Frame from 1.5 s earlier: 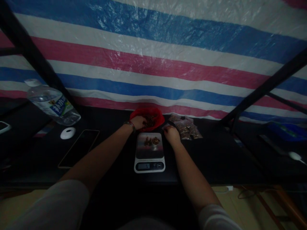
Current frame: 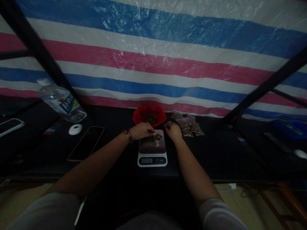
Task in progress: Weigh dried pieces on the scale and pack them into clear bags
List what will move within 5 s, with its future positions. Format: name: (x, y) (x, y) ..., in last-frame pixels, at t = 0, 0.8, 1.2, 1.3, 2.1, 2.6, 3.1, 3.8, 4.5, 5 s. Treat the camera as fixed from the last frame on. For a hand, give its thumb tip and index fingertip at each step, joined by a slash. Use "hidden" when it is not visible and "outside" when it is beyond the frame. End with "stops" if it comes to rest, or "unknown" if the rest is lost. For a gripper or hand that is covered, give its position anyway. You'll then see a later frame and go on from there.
small clear plastic bag: hidden hidden hidden hidden (170, 126) (148, 130) (143, 114) (142, 127) (139, 124) (142, 132)
pinch of brown dried pieces: (152, 132) (150, 137) (148, 138) (148, 138) (148, 138) (148, 138) hidden hidden hidden hidden
left hand: (152, 134)/(155, 133) (152, 138)/(152, 134) (146, 129)/(148, 128) (145, 129)/(147, 128) (142, 127)/(145, 126) (143, 128)/(146, 125) (140, 125)/(141, 126) (142, 129)/(142, 132) (142, 130)/(141, 133) (145, 138)/(146, 121)
right hand: (166, 127)/(166, 127) (166, 127)/(167, 126) (164, 128)/(166, 125) (164, 128)/(166, 126) (173, 122)/(173, 121) (150, 125)/(147, 125) (142, 127)/(140, 124) (144, 129)/(144, 131) (144, 129)/(139, 127) (142, 134)/(140, 128)

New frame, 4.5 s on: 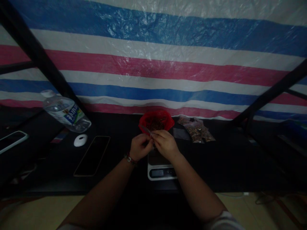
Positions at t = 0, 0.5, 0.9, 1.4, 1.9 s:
small clear plastic bag: (148, 133) (152, 142) (153, 140) (155, 141) (153, 138)
small heap of brown dried pieces: (163, 146) (163, 146) (163, 146) (166, 145) (159, 136)
left hand: (152, 140)/(152, 143) (155, 148)/(156, 130) (157, 147)/(156, 132) (157, 146)/(156, 132) (158, 144)/(156, 130)
right hand: (154, 138)/(149, 136) (152, 144)/(149, 138) (168, 152)/(167, 136) (168, 150)/(167, 140) (159, 141)/(160, 133)

